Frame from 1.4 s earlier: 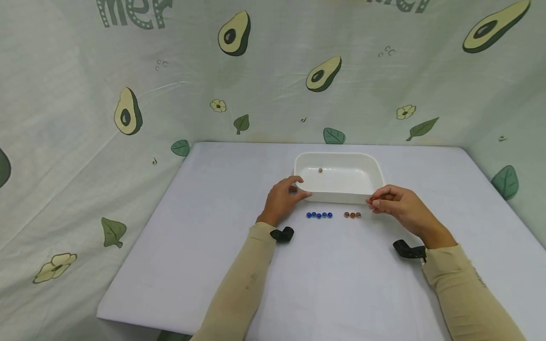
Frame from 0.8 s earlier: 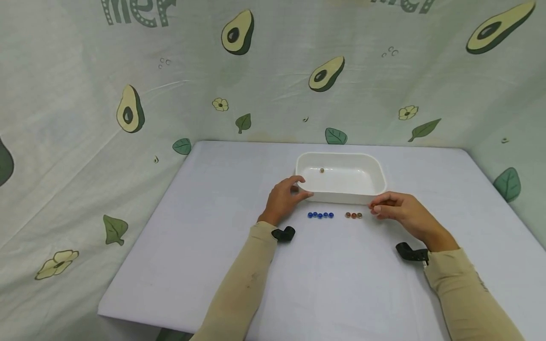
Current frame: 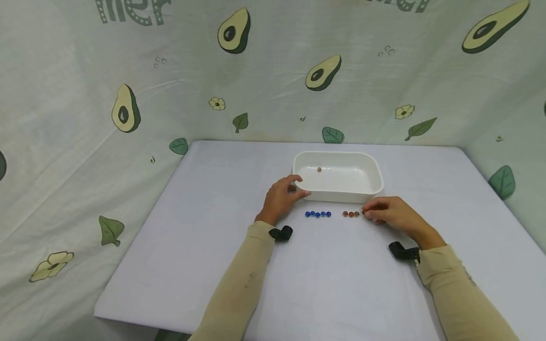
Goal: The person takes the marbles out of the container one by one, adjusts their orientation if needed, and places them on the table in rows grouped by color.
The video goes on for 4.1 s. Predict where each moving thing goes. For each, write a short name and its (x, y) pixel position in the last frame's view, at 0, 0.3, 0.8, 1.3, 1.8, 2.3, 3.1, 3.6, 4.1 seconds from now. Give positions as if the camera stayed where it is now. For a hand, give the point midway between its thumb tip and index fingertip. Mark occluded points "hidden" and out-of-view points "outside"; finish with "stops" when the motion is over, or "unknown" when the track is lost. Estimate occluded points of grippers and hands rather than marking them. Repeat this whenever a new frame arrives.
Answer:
right hand: (369, 214) (368, 215) (367, 216) (368, 215) (377, 206) (386, 192) (366, 169) (353, 155) (343, 154)

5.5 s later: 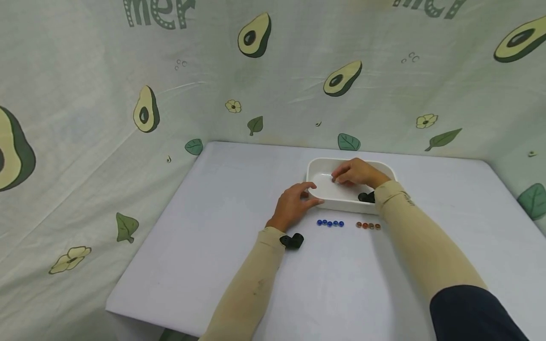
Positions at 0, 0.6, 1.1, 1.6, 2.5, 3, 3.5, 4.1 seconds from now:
orange glass marble: (333, 180) (333, 179) (338, 178) (351, 168) (375, 166) (383, 174) (394, 179) (404, 191)
right hand: (339, 179) (338, 183) (341, 179) (353, 166) (379, 163) (390, 172) (399, 179) (408, 189)

